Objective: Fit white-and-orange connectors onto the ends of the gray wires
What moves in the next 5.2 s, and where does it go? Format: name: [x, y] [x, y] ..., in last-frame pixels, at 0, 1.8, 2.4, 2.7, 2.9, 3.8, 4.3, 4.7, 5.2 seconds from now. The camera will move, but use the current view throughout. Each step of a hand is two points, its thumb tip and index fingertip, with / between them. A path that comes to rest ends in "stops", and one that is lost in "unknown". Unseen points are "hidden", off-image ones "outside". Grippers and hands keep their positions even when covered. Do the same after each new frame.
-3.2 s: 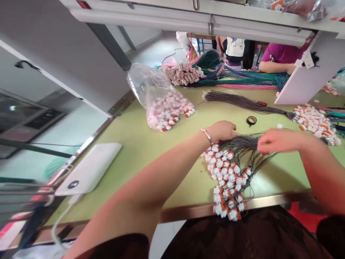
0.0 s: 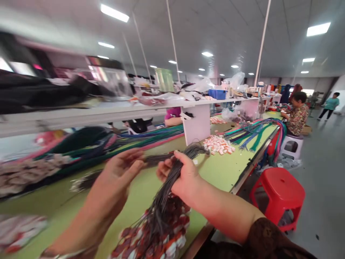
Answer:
gray wire bundle with fitted connectors: [168, 189] [143, 218] [154, 214] [150, 212] [139, 202] [137, 208] [141, 212] [128, 209] [134, 210]
black tape roll: [161, 175] [161, 175] [161, 175] [158, 167] [154, 172] [142, 210] [137, 208] [134, 207] [140, 215]
left hand: [152, 161]/[153, 157] [141, 225]/[146, 227] [146, 218]/[148, 221] [141, 217]/[143, 222] [139, 206]/[140, 209] [131, 214]/[142, 209] [139, 214]/[143, 207] [129, 210]/[131, 205] [134, 212]/[127, 203]
right hand: [174, 154]/[173, 159] [172, 176]/[171, 186] [168, 168]/[163, 169] [164, 169]/[164, 169] [157, 178]/[159, 179] [144, 216]/[148, 217] [133, 202]/[145, 201] [154, 195]/[160, 200] [135, 226]/[139, 225]

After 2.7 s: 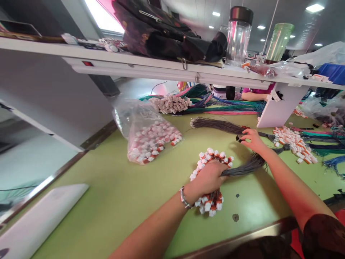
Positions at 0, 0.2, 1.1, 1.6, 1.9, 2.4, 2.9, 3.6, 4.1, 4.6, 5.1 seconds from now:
gray wire bundle with fitted connectors: [229, 173] [225, 161] [225, 165] [225, 169] [220, 161] [226, 167] [223, 177] [229, 172] [228, 174] [235, 177] [235, 177]
black tape roll: [239, 138] [248, 148] [233, 173] [226, 166] [223, 163] [223, 170] [220, 154] [222, 163] [227, 167] [230, 157] hidden
left hand: [227, 175]/[227, 179] [227, 165]/[227, 168] [224, 169]/[228, 169] [228, 173]/[227, 167] [225, 166]/[222, 160] [232, 175]/[224, 160] [227, 174]/[227, 170] [229, 172]/[229, 165] [228, 179]/[228, 169] [231, 181]/[230, 174] unknown
right hand: [242, 143]/[242, 142] [249, 154]/[247, 155] [236, 182]/[237, 184] [224, 159]/[230, 163] [240, 166]/[240, 171] [224, 180]/[224, 180] [226, 164]/[227, 164] [238, 168]/[242, 179] [229, 180]/[229, 184] [224, 154]/[228, 165] [225, 185]/[228, 177]

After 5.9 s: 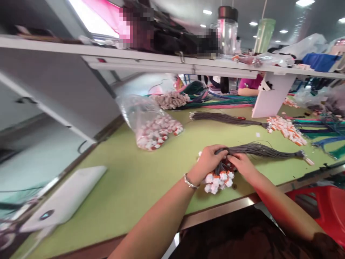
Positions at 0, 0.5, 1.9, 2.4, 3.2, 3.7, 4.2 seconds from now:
gray wire bundle with fitted connectors: [231, 154] [225, 150] hidden [303, 232] [282, 196] hidden hidden
gray wire bundle with bare terminals: [226, 119] [226, 119] [226, 119] [226, 119] [226, 119] [224, 117] [233, 134]
left hand: [226, 152]/[228, 150] [223, 150]/[227, 149] [276, 172]/[275, 172] [268, 170]/[268, 172] [254, 171]/[256, 174] [241, 170]/[243, 171] [232, 158]/[238, 146]
right hand: [226, 157]/[226, 163] [250, 173]/[247, 179] unknown

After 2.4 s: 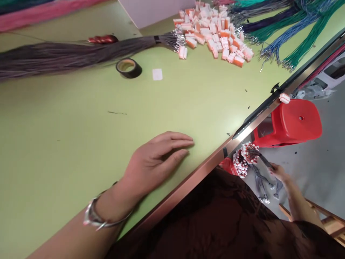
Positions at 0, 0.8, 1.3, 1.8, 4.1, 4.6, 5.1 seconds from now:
gray wire bundle with fitted connectors: [260, 157] [209, 198] hidden hidden hidden hidden hidden
gray wire bundle with bare terminals: [67, 56] [67, 56] [67, 45] [59, 103] [101, 122] [124, 112] [124, 112]
left hand: [188, 151]/[195, 148] [151, 174]/[166, 171] [115, 191]/[133, 182] unknown
right hand: [267, 162]/[266, 164] [233, 125]/[226, 126] [147, 23]/[149, 19] [156, 41]/[111, 6] outside/[7, 178] outside/[6, 176] outside/[22, 182]

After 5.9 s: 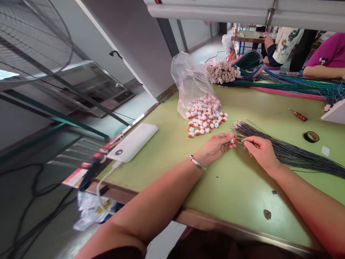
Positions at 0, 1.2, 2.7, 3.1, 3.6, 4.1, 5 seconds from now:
white-and-orange connector: [233, 141] [237, 145] [241, 147] [238, 146] [241, 149] [230, 179] [230, 179]
left hand: [233, 137]/[236, 137] [240, 142]/[237, 145] [243, 145]/[239, 146] [241, 143]/[237, 145] [243, 149]/[239, 151] [232, 148]/[233, 139] [205, 130]/[207, 132]
right hand: [245, 143]/[242, 145] [248, 148]/[249, 155] [244, 150]/[244, 152] [246, 148]/[246, 149] [242, 153]/[245, 155] [242, 147]/[243, 147] [236, 149]/[236, 149]

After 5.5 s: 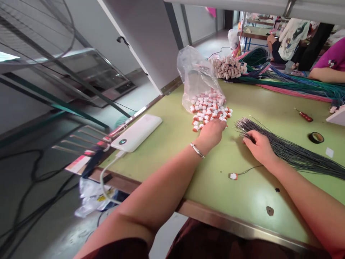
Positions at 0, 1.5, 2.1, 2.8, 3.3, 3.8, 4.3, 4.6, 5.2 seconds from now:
white-and-orange connector: [224, 125] [238, 138] [239, 139] [241, 141] [243, 144] [243, 141] [244, 144] [236, 162] [236, 162]
left hand: [219, 129]/[223, 131] [241, 139]/[238, 141] [239, 138]/[242, 135] [242, 141]/[239, 139] [246, 145]/[242, 143] [244, 142]/[241, 140] [247, 145]/[243, 144] [234, 151]/[234, 151] [226, 131]/[228, 131]
right hand: [245, 139]/[246, 141] [245, 142]/[247, 145] [249, 143]/[251, 146] [249, 145]/[254, 147] [246, 146]/[251, 148] [248, 144]/[249, 145] [247, 145]/[248, 146] [246, 140]/[248, 139] [249, 143]/[250, 142]

